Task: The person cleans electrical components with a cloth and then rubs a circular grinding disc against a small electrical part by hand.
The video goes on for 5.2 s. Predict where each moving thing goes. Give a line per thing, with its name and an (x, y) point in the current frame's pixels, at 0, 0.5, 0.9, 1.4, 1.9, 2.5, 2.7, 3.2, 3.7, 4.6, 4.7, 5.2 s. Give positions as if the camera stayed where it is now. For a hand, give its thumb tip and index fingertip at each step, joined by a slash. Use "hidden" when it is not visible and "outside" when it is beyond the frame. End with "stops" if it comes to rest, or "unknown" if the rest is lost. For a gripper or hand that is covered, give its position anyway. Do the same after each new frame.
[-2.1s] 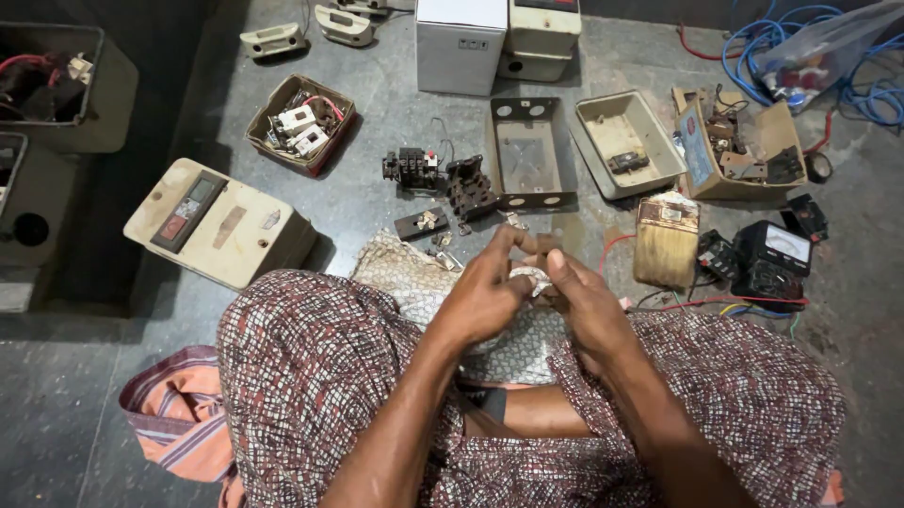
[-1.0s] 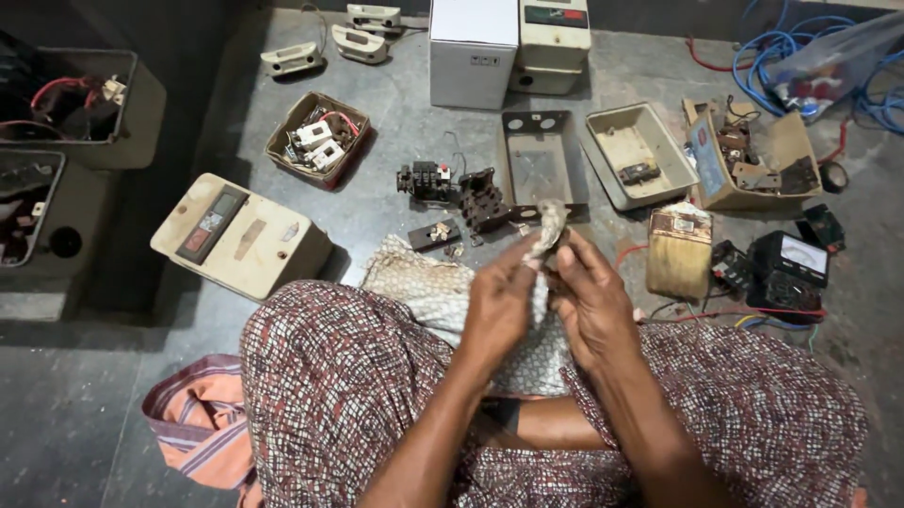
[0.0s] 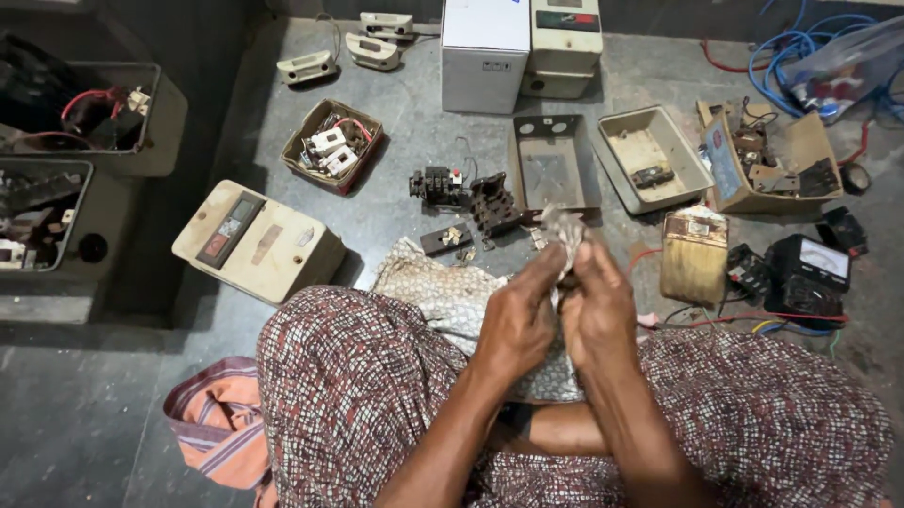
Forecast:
white patterned cloth: (480, 303) (486, 308) (492, 315) (500, 316) (459, 310) (453, 311) (470, 314) (471, 316) (484, 312) (478, 318) stops
small brown slotted electrical part: (572, 265) (572, 267) (498, 259) (484, 266) (492, 266) (481, 267) (482, 261) (465, 257) (473, 253) (457, 244) stops
left hand: (531, 292)/(565, 245) (532, 269)/(536, 300) (474, 238)/(506, 247) (455, 241)/(485, 250) (481, 252)/(502, 246) (465, 248)/(491, 240) (455, 241)/(478, 240) (431, 233)/(453, 241) (464, 235)/(458, 234) (418, 239)/(431, 239) (419, 233)/(435, 232) (419, 236)/(438, 235)
right hand: (584, 250)/(567, 231) (589, 260)/(578, 240) (513, 304)/(539, 258) (533, 250)/(531, 235) (508, 242)/(508, 233) (499, 255)/(497, 243) (522, 296)/(521, 283) (487, 275)/(498, 253) (508, 245)/(503, 248) (505, 297)/(490, 273) (518, 272)/(527, 255) (520, 281)/(520, 265)

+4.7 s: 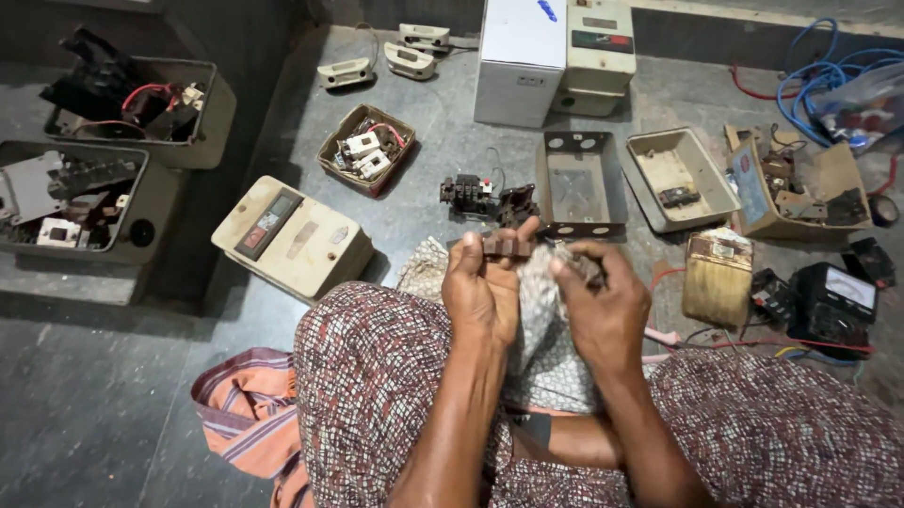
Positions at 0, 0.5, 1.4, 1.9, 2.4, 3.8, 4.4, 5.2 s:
white patterned cloth: (525, 322) (523, 321) (524, 314) (504, 312) (509, 314) (527, 314) (535, 314) (522, 325)
small brown slotted electrical part: (504, 246) (506, 243) (514, 268) (509, 264) (504, 268) (534, 253) (532, 249) (505, 260)
left hand: (465, 231)/(480, 231) (465, 233)/(484, 234) (500, 233)/(515, 238) (494, 239)/(502, 248) (490, 242)/(494, 255) (544, 271)/(542, 217) (533, 273)/(539, 227) (518, 270)/(517, 254)
right hand: (562, 275)/(571, 258) (563, 284)/(563, 268) (542, 278)/(544, 261) (528, 303)/(524, 293) (522, 285)/(525, 272) (564, 266)/(556, 237) (565, 252)/(556, 234) (483, 322)/(479, 311)

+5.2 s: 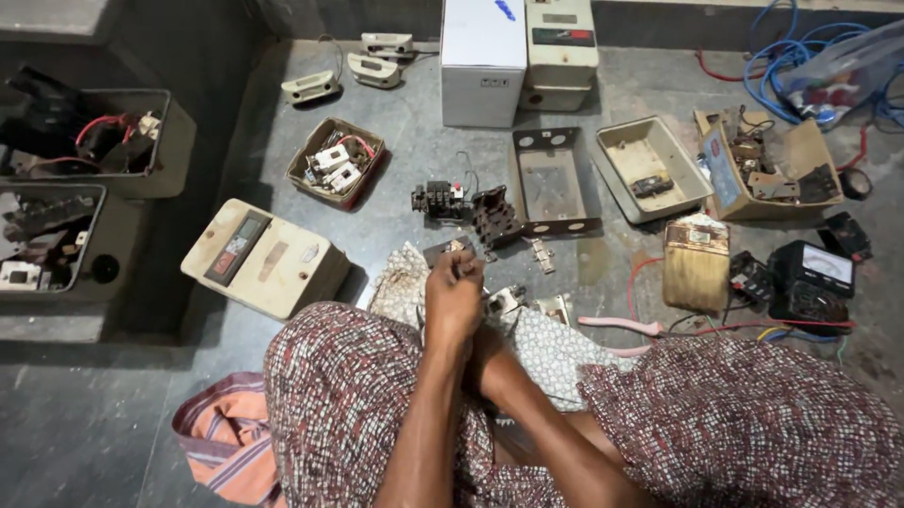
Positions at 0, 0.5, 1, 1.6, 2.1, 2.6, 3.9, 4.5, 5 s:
white patterned cloth: (494, 327) (486, 318) (476, 326) stops
small brown slotted electrical part: (465, 265) (509, 242) (533, 257) (542, 247) (546, 243) (568, 244) (574, 260) (567, 261) (563, 257)
grinding disc with yellow label: hidden hidden (598, 259) (602, 266) (593, 263) (620, 257) (630, 242) (621, 245) (620, 243)
left hand: (478, 274)/(476, 258) (496, 226)/(516, 210) (516, 242)/(537, 228) (526, 227)/(541, 217) (520, 220)/(555, 216) (569, 254)/(585, 232) (595, 264)/(602, 251) (583, 270)/(588, 255) (581, 267)/(588, 246)
right hand: (455, 329)/(451, 318) (493, 366)/(481, 351) (586, 274)/(617, 246) (608, 252)/(610, 244) (630, 237)/(581, 238) (626, 247)/(616, 235) (621, 238)/(633, 209) (618, 239)/(631, 208) (610, 246)/(623, 206)

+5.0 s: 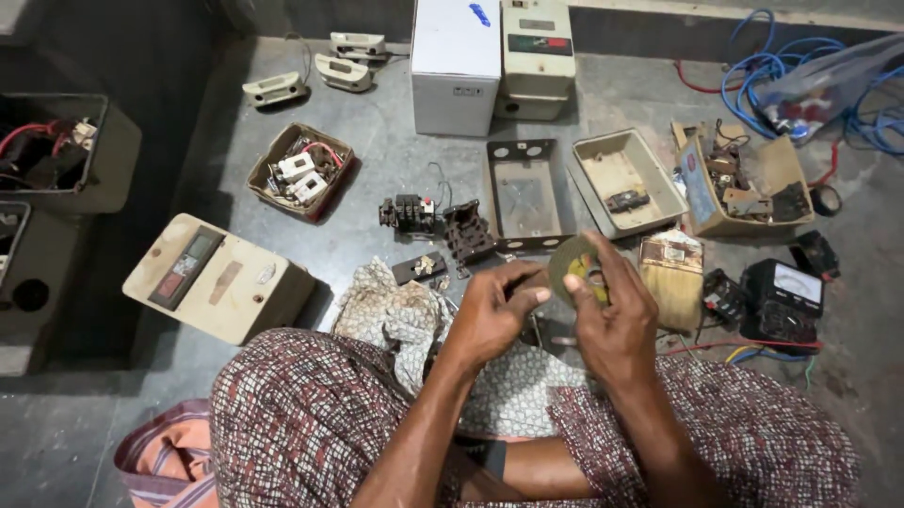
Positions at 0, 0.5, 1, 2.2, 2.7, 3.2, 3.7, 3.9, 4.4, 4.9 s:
small brown slotted electrical part: (527, 284) (528, 282) (526, 282) (508, 271) (505, 277) (501, 278) (521, 283) (523, 280) (524, 278) (526, 287)
grinding disc with yellow label: (585, 272) (597, 261) (582, 251) (559, 252) (556, 259) (559, 269) (581, 241) (620, 252) (611, 279) (585, 271)
left hand: (545, 295)/(553, 272) (545, 291)/(550, 274) (541, 291)/(552, 273) (518, 280)/(521, 255) (522, 284)/(525, 262) (520, 285)/(527, 261) (535, 297)/(541, 277) (536, 292)/(537, 264) (535, 294)/(543, 267) (543, 305)/(537, 261)
right hand: (574, 276)/(589, 232) (587, 268)/(616, 211) (571, 262)/(593, 210) (548, 257)/(572, 207) (542, 258)/(566, 206) (546, 265)/(575, 210) (564, 246)/(600, 192) (603, 249)/(646, 195) (599, 283)/(613, 232) (555, 286)/(563, 266)

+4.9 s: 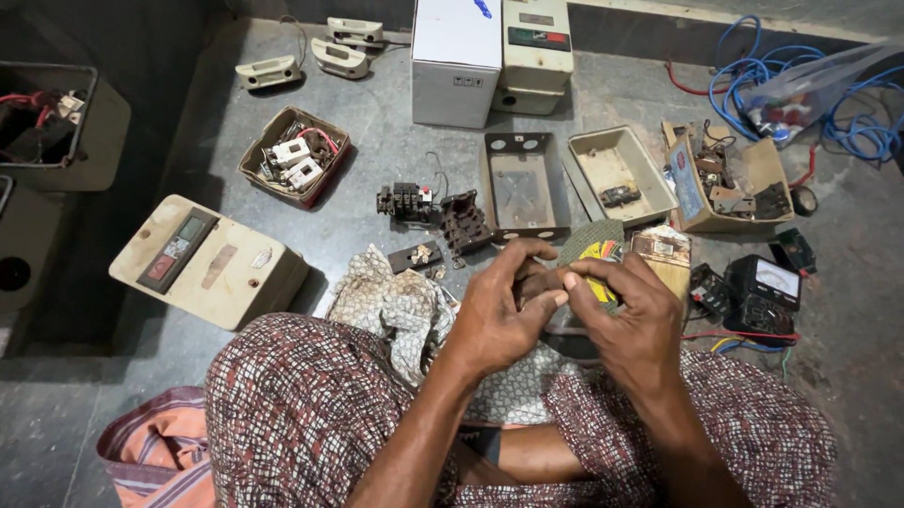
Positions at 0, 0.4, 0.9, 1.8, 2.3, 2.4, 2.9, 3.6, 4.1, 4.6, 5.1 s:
small brown slotted electrical part: (542, 281) (544, 277) (536, 283) (533, 290) (540, 291) (540, 286) (540, 283) (535, 277) (537, 278) (541, 269) (525, 266)
grinding disc with yellow label: (600, 265) (620, 262) (597, 258) (598, 277) (601, 274) (600, 279) (597, 272) (595, 263) (603, 260) (647, 213) (587, 239)
left hand: (560, 298)/(554, 255) (559, 295)/(558, 262) (552, 297)/(554, 275) (549, 293)/(535, 246) (559, 297)/(537, 265) (557, 294)/(536, 267) (555, 290)/(533, 264) (552, 277)/(532, 254) (560, 279)/(535, 258) (549, 278)/(531, 257) (544, 269)/(525, 246)
right hand: (571, 280)/(578, 260) (605, 270)/(608, 238) (585, 264)/(615, 208) (584, 272)/(622, 222) (588, 272)/(621, 224) (585, 277)/(619, 227) (581, 264)/(608, 220) (579, 249)/(610, 209) (588, 241)/(618, 199) (628, 207)/(671, 161) (582, 240)/(606, 196)

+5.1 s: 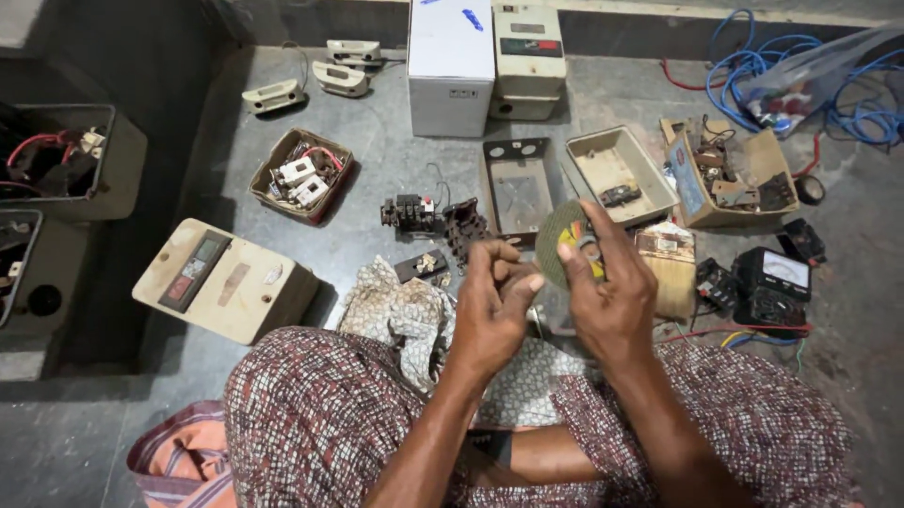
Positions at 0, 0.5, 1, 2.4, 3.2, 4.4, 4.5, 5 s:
grinding disc with yellow label: (576, 247) (578, 250) (592, 247) (587, 270) (567, 289) (560, 291) (565, 261) (551, 274)
left hand: (538, 278)/(519, 257) (536, 283)/(519, 269) (537, 286)/(515, 268) (527, 289)/(521, 252) (525, 286)/(529, 278) (519, 283)/(521, 269) (527, 289)/(527, 276) (515, 283)/(511, 270)
right hand: (571, 248)/(592, 205) (572, 252)/(589, 206) (580, 245)/(603, 203) (660, 308)/(590, 264) (557, 280)/(578, 239) (556, 272)/(572, 239) (557, 273)/(570, 241) (553, 272)/(570, 252)

